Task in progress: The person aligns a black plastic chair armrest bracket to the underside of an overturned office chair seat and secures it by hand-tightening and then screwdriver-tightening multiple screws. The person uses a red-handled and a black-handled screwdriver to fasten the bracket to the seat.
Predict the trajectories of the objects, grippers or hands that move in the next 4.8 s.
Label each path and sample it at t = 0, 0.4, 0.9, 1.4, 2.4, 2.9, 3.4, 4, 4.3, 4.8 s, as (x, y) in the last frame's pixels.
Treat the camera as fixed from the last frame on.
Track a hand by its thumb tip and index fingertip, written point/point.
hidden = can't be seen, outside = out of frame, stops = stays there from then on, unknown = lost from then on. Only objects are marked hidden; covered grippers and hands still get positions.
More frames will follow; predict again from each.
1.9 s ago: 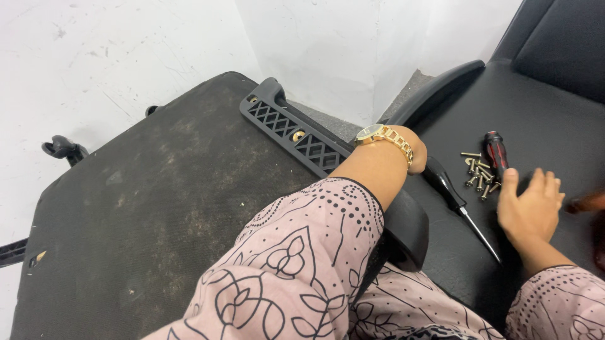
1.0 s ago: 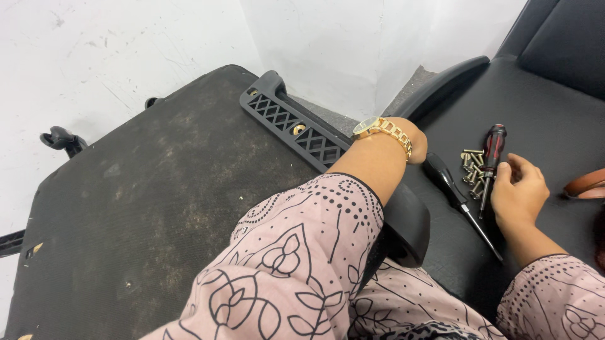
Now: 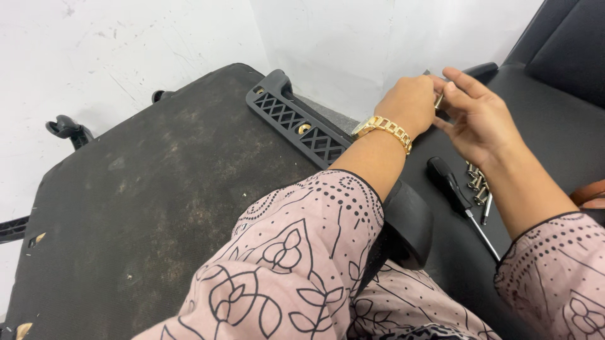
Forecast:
red and black screwdriver: (487, 206) (487, 206) (496, 164) (503, 168) (538, 163) stops
handful of silver screws: (476, 181) (476, 181) (476, 181) (476, 181) (476, 181) (487, 171) (502, 166) (520, 159) (535, 149) (500, 154)
long silver screw: (439, 101) (435, 109) (423, 117) (419, 126) (421, 125) (421, 126) (421, 125) (424, 112) (426, 104) (427, 119)
left hand: (430, 101)/(432, 98) (435, 114)/(437, 109) (413, 126)/(409, 115) (407, 128)/(406, 120) (414, 129)/(408, 118) (413, 130)/(406, 121) (416, 130)/(409, 118) (412, 119)/(410, 112) (414, 115)/(412, 108) (413, 124)/(413, 115)
right hand: (449, 83)/(443, 70) (447, 100)/(444, 86) (483, 152)/(503, 144) (500, 155)/(516, 149) (462, 169)/(467, 157) (468, 166)/(481, 166) (482, 163)/(490, 171) (538, 149)/(520, 165) (544, 127)/(540, 136) (510, 143)/(497, 145)

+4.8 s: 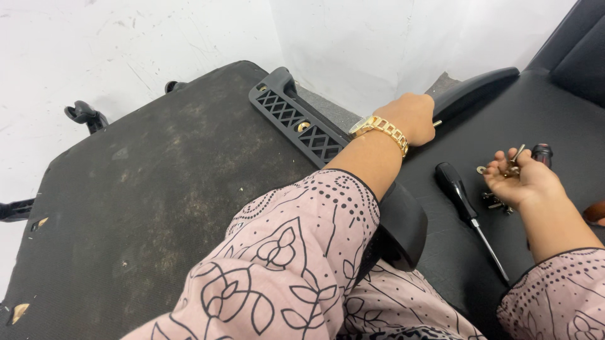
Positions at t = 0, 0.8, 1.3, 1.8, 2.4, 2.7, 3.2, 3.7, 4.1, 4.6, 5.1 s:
handful of silver screws: (512, 164) (535, 171) (524, 166) (512, 161) (518, 168) (521, 172) (527, 178) (459, 143) (444, 124) (373, 142) (258, 171)
left hand: (421, 128)/(422, 119) (420, 132)/(421, 123) (419, 132)/(420, 123) (419, 134)/(419, 125) (420, 134)/(421, 126) (421, 133)/(421, 125) (422, 134)/(422, 124) (436, 130)/(427, 119) (421, 29)/(422, 21) (375, 77)/(360, 73) (407, 81)/(396, 82)
right hand: (526, 154)/(512, 155) (546, 145)/(532, 155) (471, 159)/(462, 154) (511, 148)/(499, 152) (514, 185)/(519, 177) (507, 194)/(525, 185) (507, 157)/(513, 164) (472, 118)/(440, 128) (442, 97)/(427, 101) (273, 61)/(263, 64) (288, 153)/(269, 150)

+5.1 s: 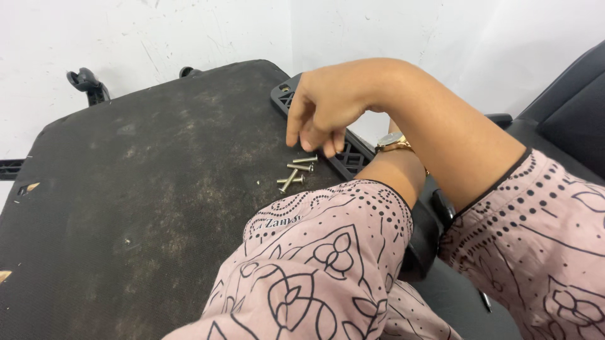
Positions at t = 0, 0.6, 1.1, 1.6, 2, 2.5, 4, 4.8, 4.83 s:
red and black screwdriver: (573, 196) (573, 196) (573, 196) (573, 196) (573, 196) hidden (453, 60) (371, 80) (372, 80)
black plastic armrest bracket: (346, 156) (345, 154) (351, 152) (355, 155) (357, 161) (357, 159) (356, 156) stops
left hand: (417, 105)/(406, 104) (437, 116)/(425, 119) (433, 153)/(417, 154) (420, 203)/(410, 197) (276, 43)/(288, 40) (325, 112)/(331, 111) (317, 108)/(327, 109) (298, 134)/(298, 127) (299, 139)/(300, 131)
right hand: (313, 152)/(292, 148) (288, 134)/(284, 111) (298, 159)/(281, 139) (306, 149)/(315, 142) (306, 123)/(290, 120) (451, 152)/(453, 147) (447, 19)/(443, 33) (401, 11)/(380, 45) (402, 13)/(381, 46)

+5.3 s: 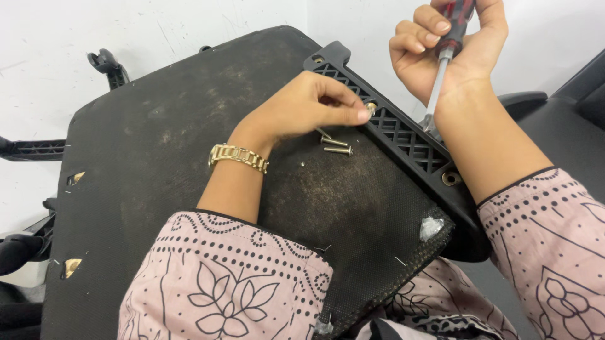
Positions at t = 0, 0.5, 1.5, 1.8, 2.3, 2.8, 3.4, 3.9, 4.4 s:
red and black screwdriver: (448, 49) (498, 42) (412, 67) (386, 75) (369, 82) (382, 73) (384, 70) (511, 35) (534, 28)
long silver screw: (369, 111) (452, 137) (463, 169) (462, 167) (457, 171) (461, 172) (454, 177) (457, 170) (457, 168)
left hand: (367, 120)/(364, 115) (449, 138)/(461, 123) (455, 181)/(469, 167) (456, 179)/(468, 166) (448, 181)/(456, 169) (460, 186)/(455, 175) (456, 178)/(454, 165) (450, 183)/(455, 165) (450, 183)/(449, 164)
right hand: outside/(453, 13) (519, 12)/(506, 29) unknown

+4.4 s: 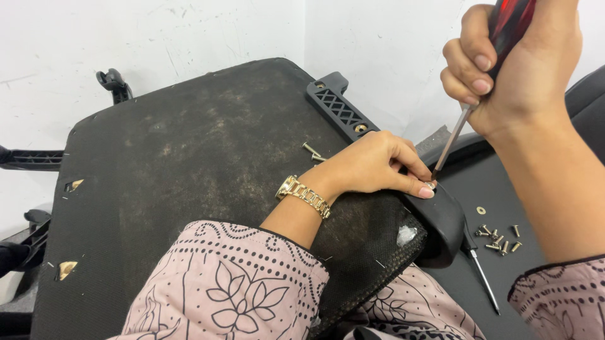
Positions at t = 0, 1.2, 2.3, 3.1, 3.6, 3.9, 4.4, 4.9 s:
red and black screwdriver: (485, 76) (495, 67) (492, 71) (498, 76) (497, 77) (510, 67) (501, 69) (490, 73)
left hand: (428, 199)/(427, 184) (424, 192)/(422, 174) (427, 190)/(420, 173) (419, 185)/(423, 169) (372, 128)/(400, 132) (397, 150)/(411, 145) (438, 191)/(427, 176) (427, 187)/(441, 149)
right hand: outside/(511, 64) outside outside outside outside outside outside outside

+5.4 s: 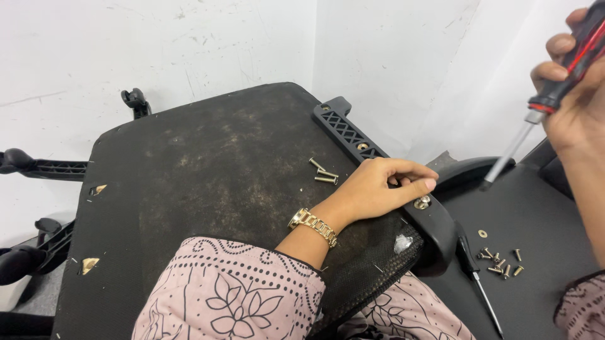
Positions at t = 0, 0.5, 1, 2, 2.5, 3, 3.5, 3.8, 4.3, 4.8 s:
red and black screwdriver: (548, 99) (473, 277) (463, 265) stops
black-handled screwdriver: (474, 273) (474, 273) (492, 255) (507, 202) (489, 100) (470, 105) (464, 110) (465, 112) stops
left hand: (429, 186)/(431, 177) (422, 168)/(430, 178) (424, 171)/(428, 179) (417, 169)/(426, 173) (418, 208)/(433, 189) (425, 209)/(427, 186) stops
right hand: (584, 29)/(554, 41) (428, 225)/(435, 223) (440, 225)/(444, 221) (499, 168)/(511, 154) (533, 33)/(511, 32) (508, 35)/(496, 21) (496, 37)/(486, 20) (499, 45)/(480, 32) (528, 34)/(498, 39) (512, 33)/(500, 42)

